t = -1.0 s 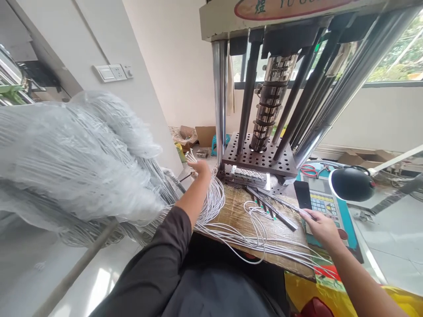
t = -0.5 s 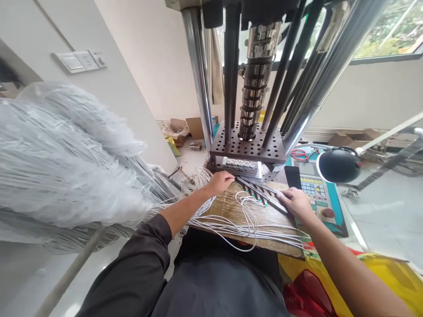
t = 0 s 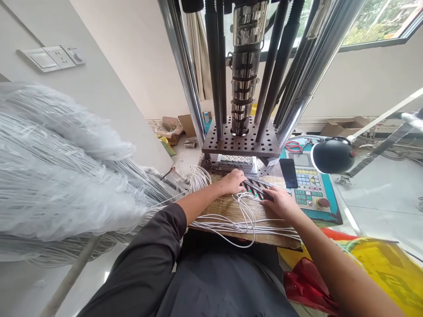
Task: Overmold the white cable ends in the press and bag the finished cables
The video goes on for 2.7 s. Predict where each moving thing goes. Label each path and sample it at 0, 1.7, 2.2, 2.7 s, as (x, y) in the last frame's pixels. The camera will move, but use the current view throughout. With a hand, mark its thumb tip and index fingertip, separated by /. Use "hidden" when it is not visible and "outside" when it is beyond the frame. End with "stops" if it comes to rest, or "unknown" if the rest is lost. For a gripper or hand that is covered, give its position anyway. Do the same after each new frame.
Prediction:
dark metal fixture bar: (256, 189) hidden hidden (242, 165)
bunch of white cables: (246, 209) (238, 181) (238, 181) (238, 187)
left hand: (245, 189)/(247, 182) (231, 156)/(232, 151) (231, 156)/(232, 151) (235, 165)/(239, 164)

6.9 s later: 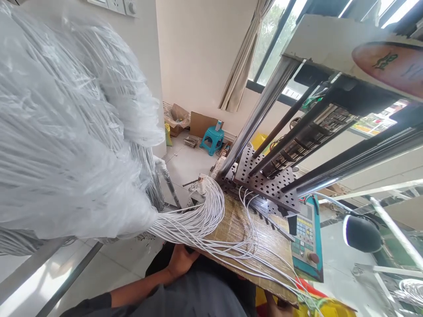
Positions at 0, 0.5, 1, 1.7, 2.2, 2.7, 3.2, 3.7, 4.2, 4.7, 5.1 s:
bunch of white cables: hidden hidden (287, 281) (295, 283) (301, 273) (305, 269) (308, 267) (313, 281) (255, 246) (251, 253) (252, 254)
left hand: (199, 248)/(196, 233) (199, 247)/(195, 234) (200, 247)/(196, 236) (294, 287)/(297, 283) (303, 273)/(300, 275) (317, 280)/(304, 277) (326, 285)/(311, 280) (353, 304)/(330, 296) (276, 235)/(270, 241) (268, 243)/(265, 246) (268, 243)/(265, 246)

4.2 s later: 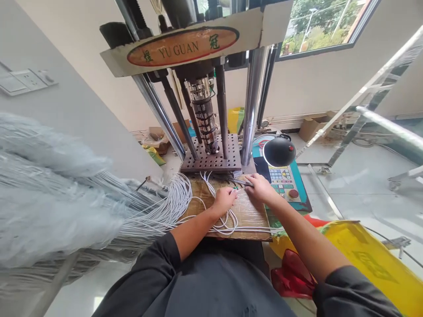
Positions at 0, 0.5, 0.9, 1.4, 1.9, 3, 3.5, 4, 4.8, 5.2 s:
left hand: (238, 190)/(236, 197) (236, 200)/(236, 204) (237, 200)/(236, 204) (237, 200)/(236, 204) (237, 200)/(237, 204) (237, 189)/(236, 192) (233, 192)/(232, 194) stops
right hand: (248, 187)/(245, 180) (246, 193)/(240, 191) (246, 193)/(240, 188) (246, 193)/(240, 188) (243, 199)/(240, 187) stops

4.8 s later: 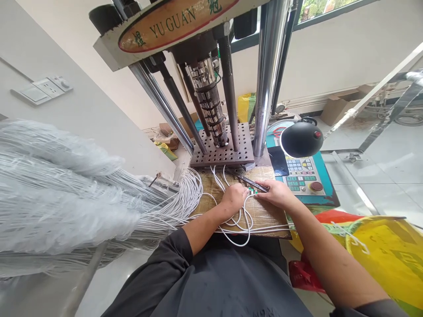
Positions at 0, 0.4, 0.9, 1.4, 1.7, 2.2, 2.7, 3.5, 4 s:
left hand: (248, 190)/(246, 195) (248, 190)/(247, 192) (246, 189)/(243, 191) (242, 186)/(236, 191) (240, 186)/(239, 188) (240, 187)/(240, 189) (239, 186)/(239, 188) (238, 186)/(237, 187) (245, 185)/(240, 183)

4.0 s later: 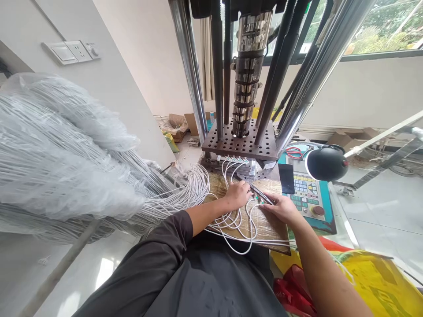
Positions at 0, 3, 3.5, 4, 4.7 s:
dark metal fixture bar: (235, 158) hidden hidden (264, 184) (265, 186)
bunch of white cables: (229, 173) (223, 184) (206, 178) hidden hidden
left hand: (253, 194)/(248, 191) (238, 169)/(234, 174) (213, 170)/(212, 175) unknown

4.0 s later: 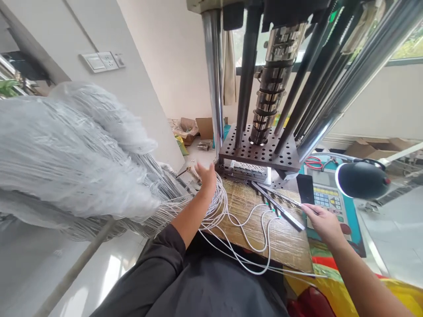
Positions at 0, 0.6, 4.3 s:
dark metal fixture bar: (278, 207) (279, 206) (253, 171)
bunch of white cables: (259, 220) (263, 222) (252, 186)
right hand: (301, 207)/(301, 207) (282, 218)/(281, 209) (255, 175)/(249, 168)

